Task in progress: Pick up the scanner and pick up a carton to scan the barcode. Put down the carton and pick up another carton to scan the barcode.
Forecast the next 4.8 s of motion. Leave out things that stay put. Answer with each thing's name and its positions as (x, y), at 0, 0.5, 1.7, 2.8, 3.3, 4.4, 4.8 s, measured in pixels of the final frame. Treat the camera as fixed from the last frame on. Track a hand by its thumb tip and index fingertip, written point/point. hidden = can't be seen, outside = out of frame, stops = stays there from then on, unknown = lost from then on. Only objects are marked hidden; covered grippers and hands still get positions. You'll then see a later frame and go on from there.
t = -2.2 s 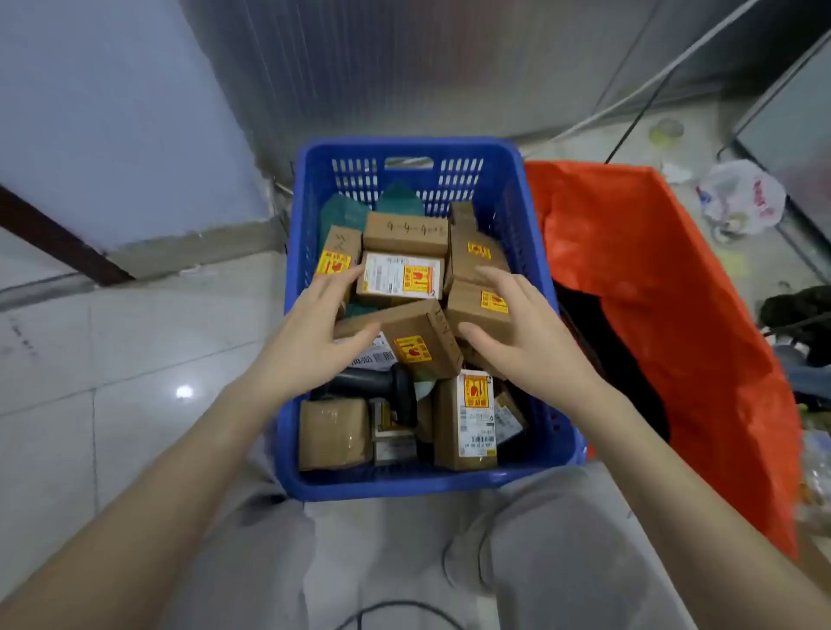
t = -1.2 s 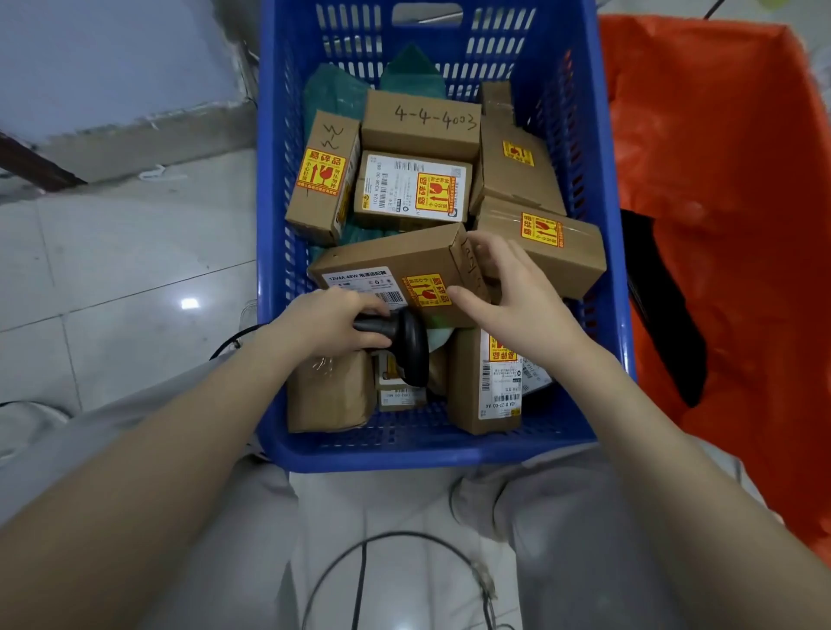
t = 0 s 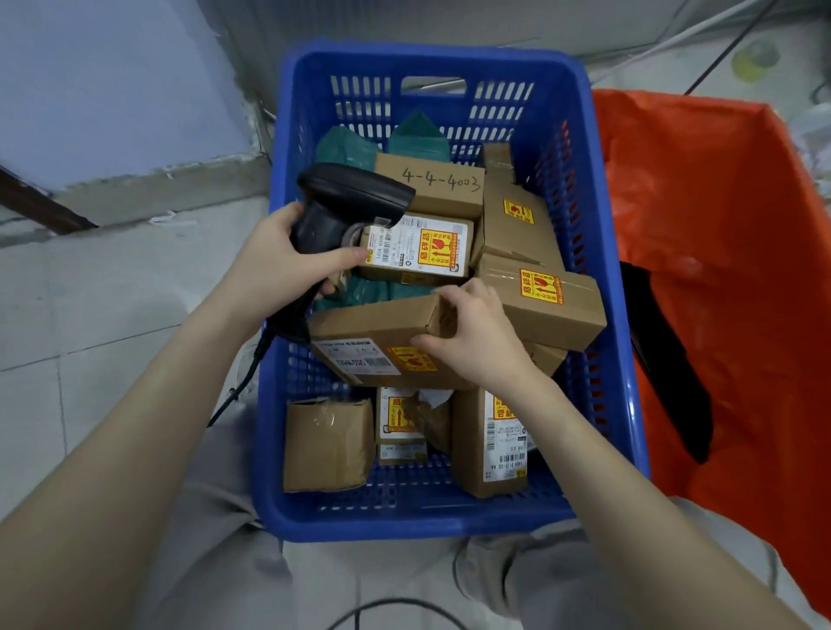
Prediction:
black handheld barcode scanner: (332, 217) (335, 179) (365, 202) (382, 222) (375, 215) (371, 224) (377, 228)
flat carton with 12V4A-5525 label: (387, 343) (451, 259) (503, 229) (503, 233) (503, 234) (444, 298) (424, 315)
left hand: (366, 245)/(346, 217) (378, 215)/(358, 207) (397, 222)/(388, 235) (419, 239)/(395, 255) (412, 231)/(390, 247) (401, 239)/(388, 244) (404, 243)/(390, 243)
right hand: (410, 329)/(431, 276) (518, 201)/(537, 224) (559, 196)/(556, 205) (551, 201)/(556, 210) (551, 201)/(554, 206) (472, 250)/(492, 234) (442, 267)/(467, 240)

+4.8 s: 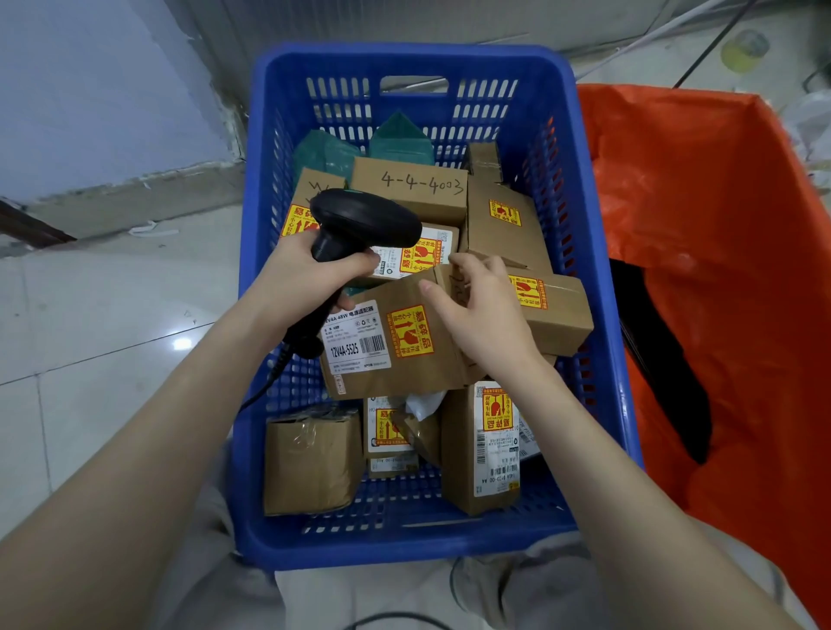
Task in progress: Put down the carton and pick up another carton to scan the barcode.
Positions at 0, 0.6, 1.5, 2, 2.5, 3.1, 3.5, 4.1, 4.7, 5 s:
black handheld barcode scanner: (348, 238) (351, 239) (387, 244) (391, 245) (370, 226) (364, 210) (366, 211) (364, 211) (368, 210) (373, 214)
small carton with shipping label and fragile sticker: (545, 309) (545, 309) (523, 299) (517, 308) (522, 266) (486, 241) (477, 247) (498, 235) (503, 241) (502, 243)
left hand: (378, 253)/(365, 253) (383, 253)/(369, 257) (418, 260)/(408, 249) (421, 261)/(411, 249) (401, 238)/(389, 234) (407, 225)/(402, 210) (406, 225)/(409, 208) (400, 220)/(392, 223) (410, 227)/(401, 228) (415, 232)/(408, 232)
right hand: (421, 276)/(449, 246) (424, 274)/(436, 272) (488, 328)/(510, 247) (508, 344)/(513, 269) (495, 271)/(525, 232) (510, 221)/(473, 235) (507, 221)/(467, 238) (486, 232)/(528, 225) (484, 236)/(539, 227) (481, 237)/(537, 228)

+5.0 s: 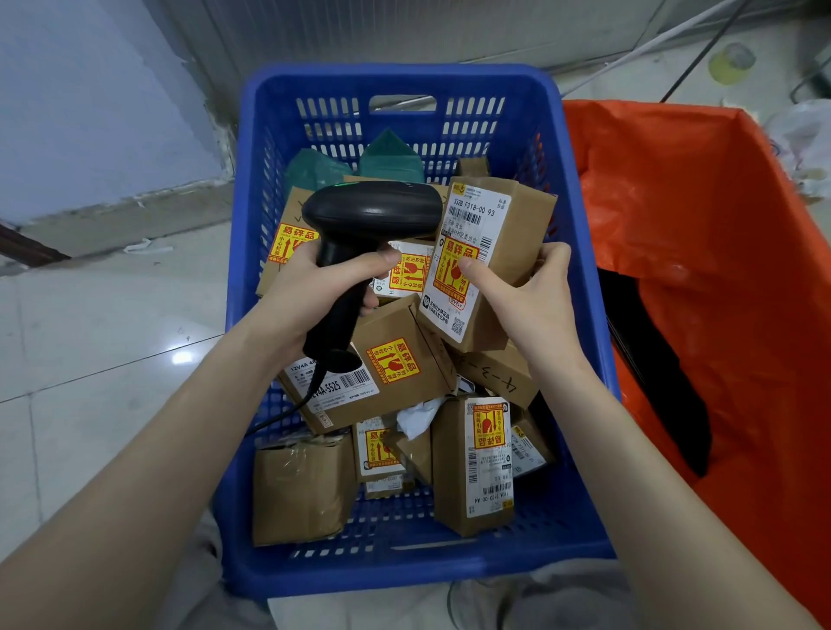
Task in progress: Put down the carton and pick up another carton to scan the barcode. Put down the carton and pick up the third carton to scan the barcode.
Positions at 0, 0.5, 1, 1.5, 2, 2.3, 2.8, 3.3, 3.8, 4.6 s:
black handheld barcode scanner: (356, 235) (353, 234) (354, 235) (355, 237) (360, 247) (357, 248) (354, 248) (298, 224) (272, 216) (292, 197)
small carton with shipping label and fragile sticker: (484, 262) (485, 262) (487, 262) (490, 265) (486, 314) (485, 341) (488, 353) (488, 367) stops
small carton with shipping label and fragile sticker: (403, 270) (403, 270) (403, 270) (403, 270) (403, 270) (403, 270) (403, 270) (403, 270) (344, 244) (352, 177)
left hand: (398, 252)/(392, 252) (396, 252)/(387, 256) (396, 252)/(385, 261) (395, 253)/(388, 248) (394, 260)/(384, 255) (392, 261)/(380, 257) (386, 263)/(376, 260) (346, 239)/(341, 234) (309, 223)/(312, 229) (332, 207)/(330, 207)
right hand: (466, 256)/(522, 245) (466, 256)/(523, 245) (467, 257)/(522, 244) (474, 260)/(519, 242) (481, 298)/(511, 264) (482, 320)/(496, 295) (478, 336)/(497, 289) (417, 271)/(432, 220) (369, 284)/(375, 223) (368, 246)/(411, 167)

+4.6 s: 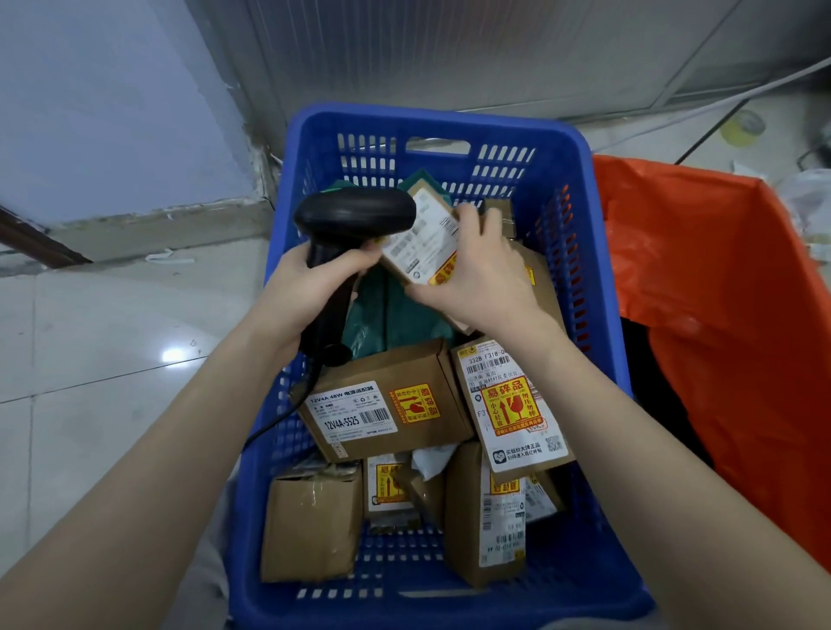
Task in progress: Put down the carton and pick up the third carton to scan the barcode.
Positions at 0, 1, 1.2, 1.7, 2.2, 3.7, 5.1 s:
black handheld barcode scanner: (340, 236) (361, 239) (366, 244) (384, 253) (385, 255) (384, 253) (373, 243)
small carton with shipping label and fragile sticker: (431, 244) (475, 285) (467, 297) (479, 304) (510, 296) (510, 291) (508, 280)
left hand: (379, 249)/(373, 247) (407, 260)/(405, 248) (417, 265)/(416, 258) (429, 274)/(425, 261) (427, 274)/(420, 281) (428, 273)/(408, 292) (415, 262)/(396, 266)
right hand: (405, 286)/(452, 213) (487, 272)/(510, 261) (468, 302)/(488, 288) (472, 293)/(502, 278) (478, 287)/(528, 262) (484, 281)/(531, 261) (476, 282)/(531, 244)

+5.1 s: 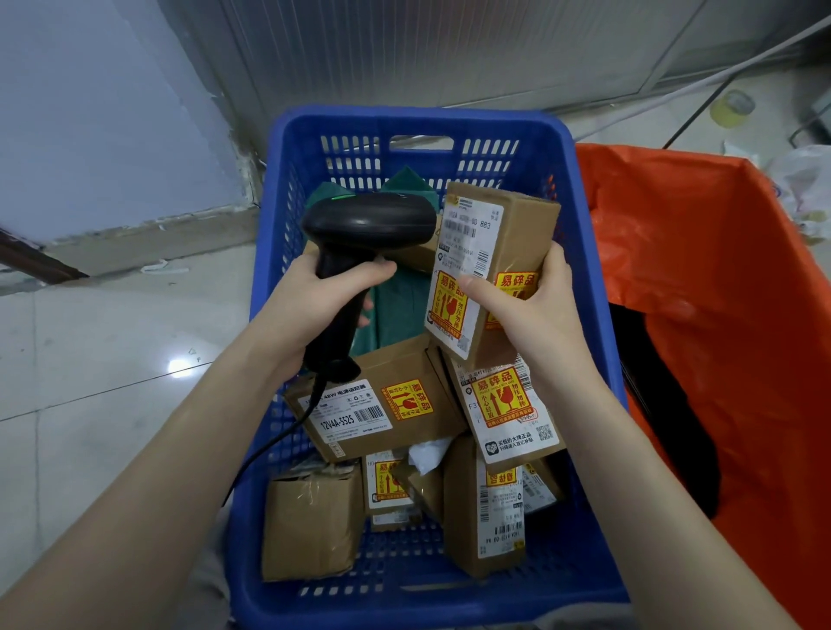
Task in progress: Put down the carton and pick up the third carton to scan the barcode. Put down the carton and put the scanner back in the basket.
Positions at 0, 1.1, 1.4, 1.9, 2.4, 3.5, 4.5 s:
black handheld barcode scanner: (353, 243) (291, 224) (293, 225) (355, 287) (408, 381) (393, 449) (362, 522)
small carton with shipping label and fragile sticker: (488, 273) (390, 304) (390, 308) (406, 310) stops
left hand: (395, 260)/(378, 264) (342, 233)/(341, 233) (341, 235)/(342, 232) (397, 306)/(398, 299) (373, 438)/(385, 356) (337, 448)/(350, 411) (361, 328)/(371, 277)
right hand: (457, 276)/(511, 236) (397, 298)/(396, 262) (401, 295)/(398, 264) (411, 211)/(422, 167) (426, 342)/(430, 339) (413, 404)/(415, 382) (500, 312)/(477, 298)

